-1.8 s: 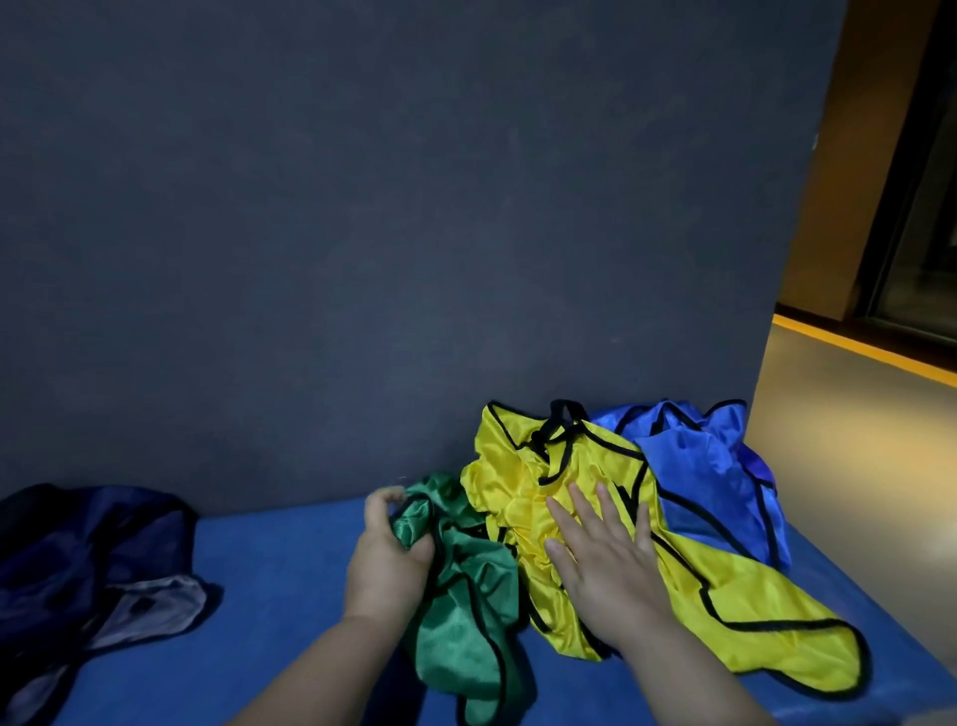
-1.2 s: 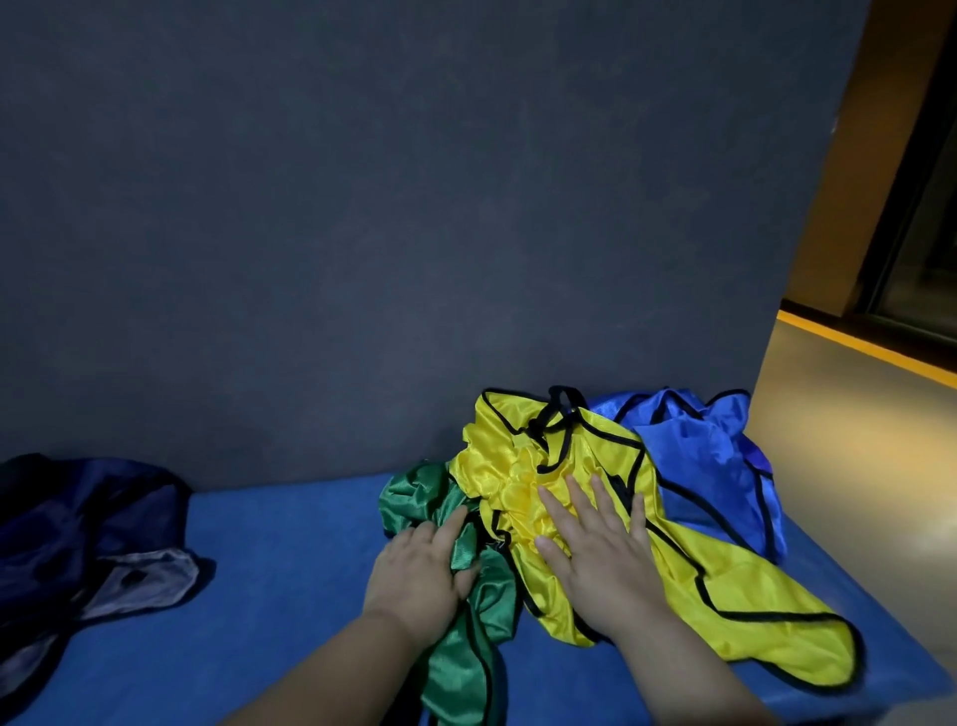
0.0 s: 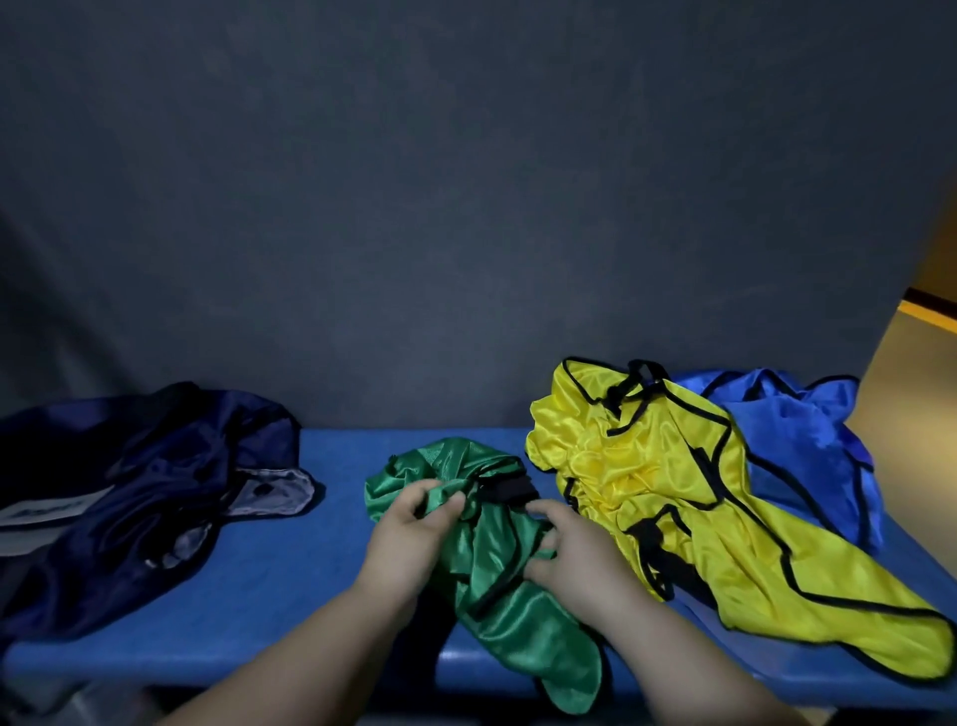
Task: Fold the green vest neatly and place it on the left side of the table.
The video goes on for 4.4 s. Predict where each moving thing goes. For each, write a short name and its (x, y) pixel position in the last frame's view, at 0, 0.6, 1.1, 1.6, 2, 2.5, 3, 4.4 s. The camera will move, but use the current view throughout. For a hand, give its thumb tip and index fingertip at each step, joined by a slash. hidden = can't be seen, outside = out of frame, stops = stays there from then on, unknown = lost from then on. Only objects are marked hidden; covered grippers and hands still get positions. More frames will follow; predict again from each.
green vest with black trim: (486, 561) (496, 548) (486, 555) (487, 552) (525, 543) (541, 554) (561, 567) (562, 533)
left hand: (464, 497)/(463, 493) (394, 476)/(385, 492) (435, 498)/(432, 499) (458, 490)/(478, 506) (477, 552)/(458, 512) (475, 503)/(481, 518) (513, 495)/(495, 495) (453, 407)/(444, 415)
right hand: (511, 563)/(514, 506) (590, 483)/(563, 462) (539, 500)/(555, 486) (520, 528)/(522, 539) (614, 464)/(609, 478) (590, 462)/(569, 450) (600, 455)/(599, 485) (675, 428)/(650, 421)

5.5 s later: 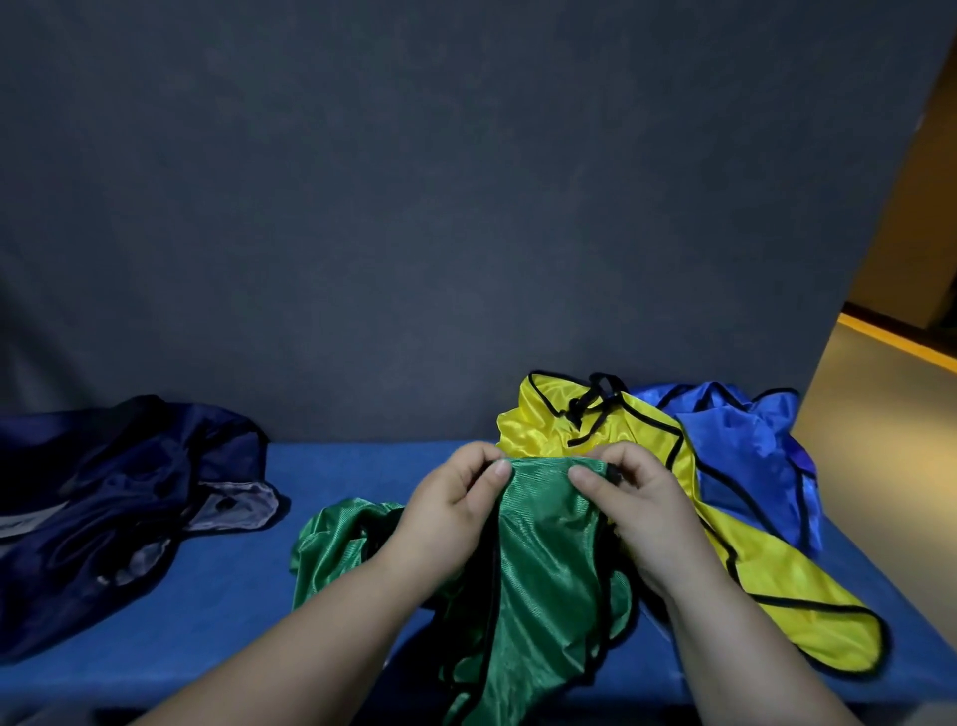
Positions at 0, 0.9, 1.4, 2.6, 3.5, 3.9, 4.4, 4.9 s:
green vest with black trim: (531, 584) (530, 577) (522, 553) (525, 569) (520, 594) (522, 594) (522, 581) (525, 584)
left hand: (513, 459)/(516, 479) (460, 532)/(464, 526) (389, 454)/(383, 456) (428, 462)/(422, 467) (483, 453)/(489, 416) (525, 484)/(504, 431) (464, 439)/(491, 418) (493, 458)/(492, 453)
right hand: (558, 471)/(584, 480) (605, 435)/(601, 439) (676, 412)/(670, 417) (600, 447)/(601, 456) (538, 480)/(553, 504) (539, 467)/(540, 480) (575, 450)/(568, 460) (593, 434)/(579, 472)

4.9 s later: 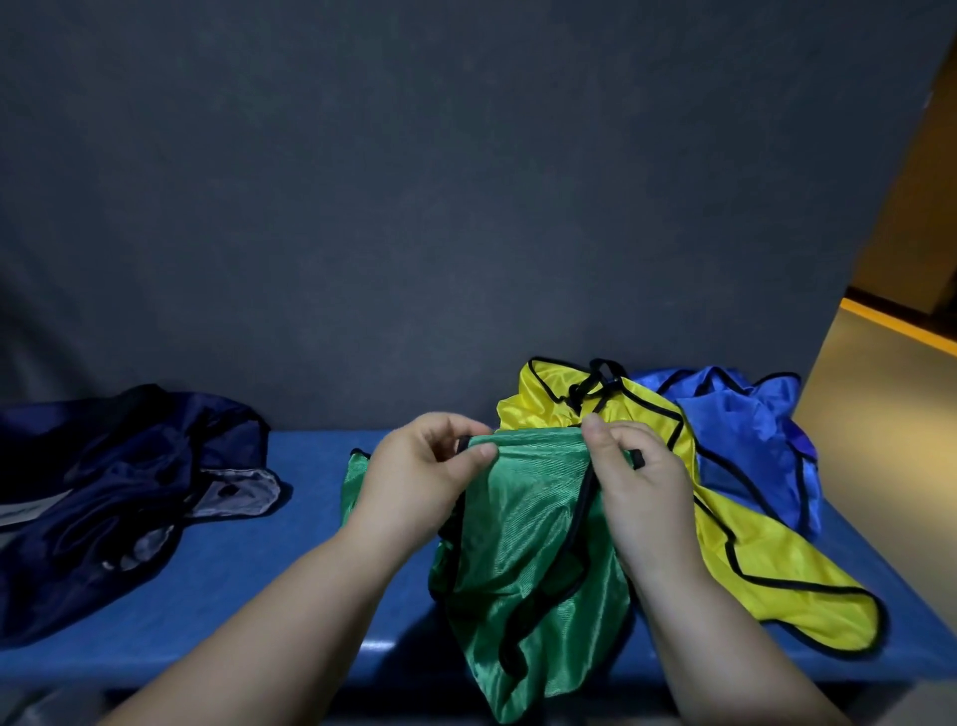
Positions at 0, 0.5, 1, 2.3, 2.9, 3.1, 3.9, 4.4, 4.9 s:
green vest with black trim: (523, 566) (525, 569) (530, 565) (318, 333) (250, 301) (300, 350) (251, 300) (218, 349) (282, 366)
left hand: (492, 442)/(491, 437) (492, 401)/(479, 428) (521, 464)/(519, 452) outside outside outside outside unknown
right hand: (591, 417)/(577, 456) (536, 471)/(547, 454) (551, 442)/(551, 443) outside unknown

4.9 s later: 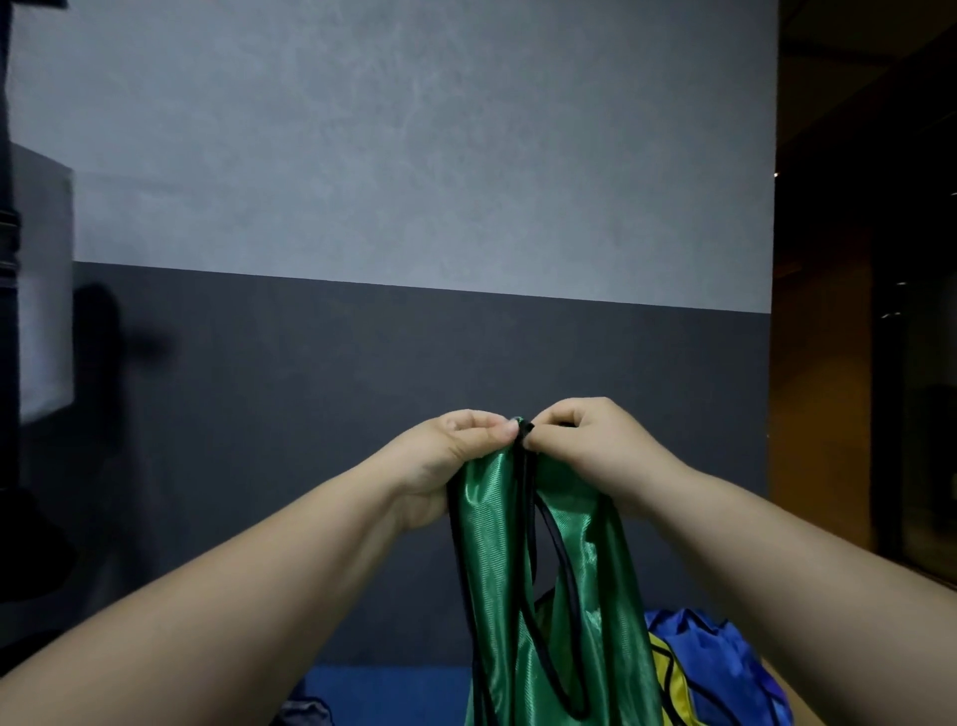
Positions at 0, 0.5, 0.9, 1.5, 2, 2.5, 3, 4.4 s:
green vest with black trim: (550, 599) (524, 599) (516, 601) (519, 623) (523, 632) (508, 598) (537, 597) (519, 609)
left hand: (520, 429)/(521, 436) (511, 416)/(500, 427) (482, 436)/(494, 435) (379, 403)/(369, 420) (394, 426)/(387, 434) (501, 431)/(507, 438) (499, 408)/(530, 437) (466, 411)/(449, 419)
right hand: (521, 436)/(520, 446) (499, 437)/(506, 444) (521, 420)/(517, 430) (650, 419)/(662, 407) (645, 426)/(675, 421) (534, 429)/(518, 427) (497, 430)/(523, 439) (518, 415)/(512, 429)

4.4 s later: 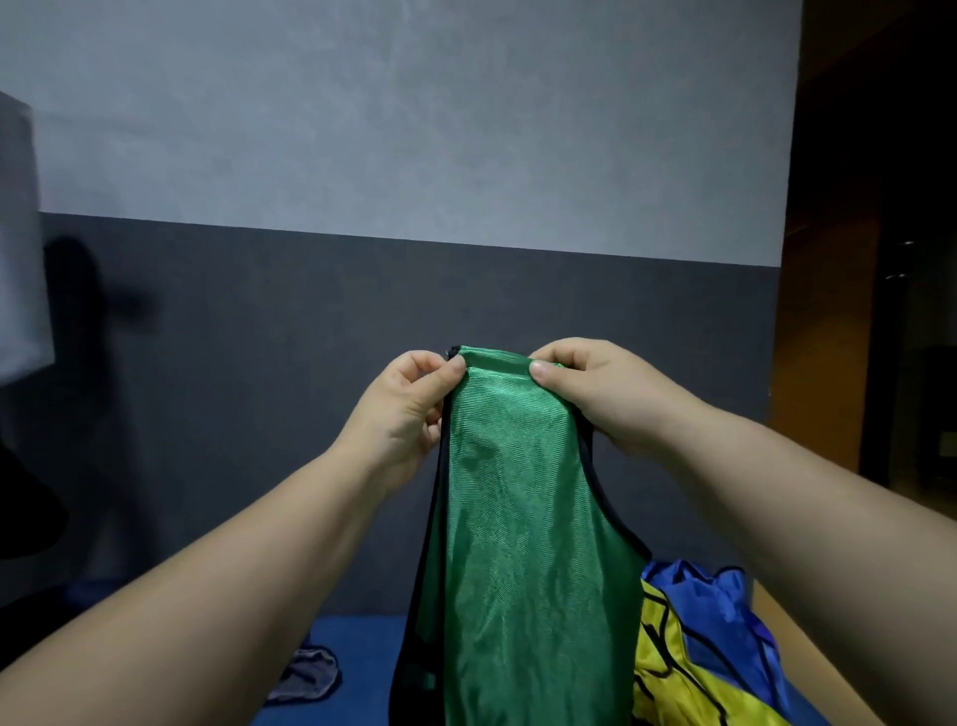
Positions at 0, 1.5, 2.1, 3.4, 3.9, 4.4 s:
green vest with black trim: (523, 561) (548, 607) (546, 611) (549, 572) (567, 574) (582, 574)
left hand: (466, 362)/(449, 370) (518, 432)/(499, 428) (527, 432)/(494, 429) (511, 487)/(503, 459) (550, 524)/(531, 517) (579, 509)/(573, 525)
right hand: (521, 366)/(516, 381) (511, 394)/(534, 415) (513, 371)/(512, 395) (554, 304)/(547, 317) (550, 302)/(542, 316) (558, 308)/(550, 322)

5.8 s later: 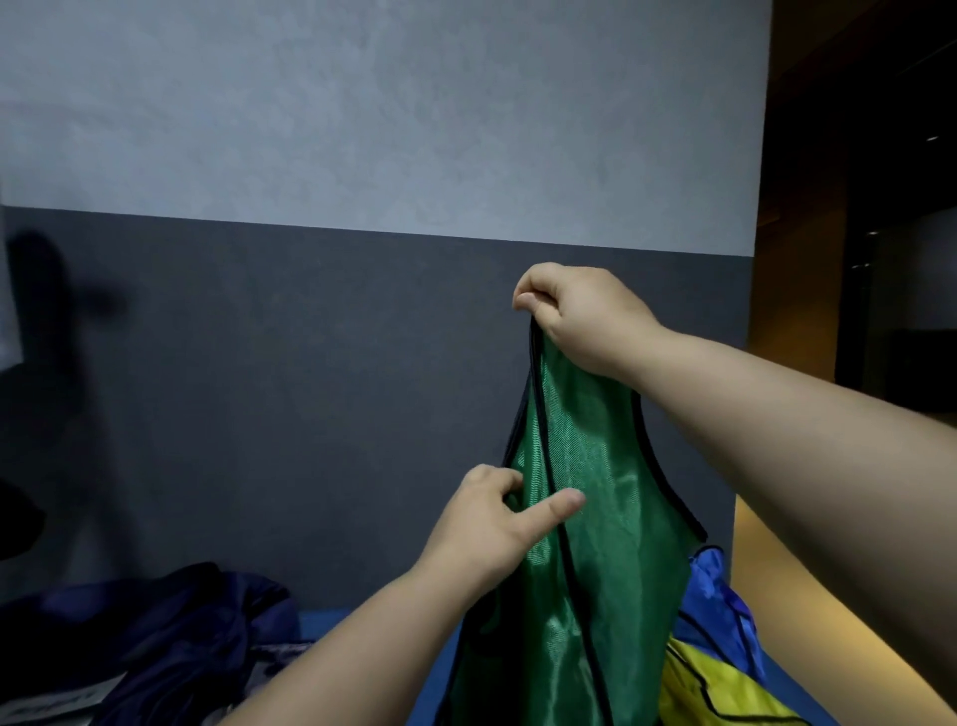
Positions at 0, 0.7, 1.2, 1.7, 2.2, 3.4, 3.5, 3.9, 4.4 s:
green vest with black trim: (583, 554) (582, 552) (569, 543) (582, 539) (588, 540) (558, 593) (559, 597) (524, 591) (499, 599)
left hand: (583, 494)/(530, 487) (506, 502)/(527, 490) (502, 509)/(498, 488) (583, 511)/(529, 511) (512, 512)/(511, 518) (492, 548)/(491, 539) (483, 548)/(488, 526) (467, 525)/(468, 516) (468, 522)/(469, 517)
right hand: (521, 292)/(514, 302) (555, 294)/(552, 305) (580, 266)/(569, 281) (536, 262)/(526, 279) (564, 266)/(556, 279) (659, 352)/(648, 361) (660, 361)/(650, 370) (632, 410)/(639, 423) (557, 479)/(568, 473)

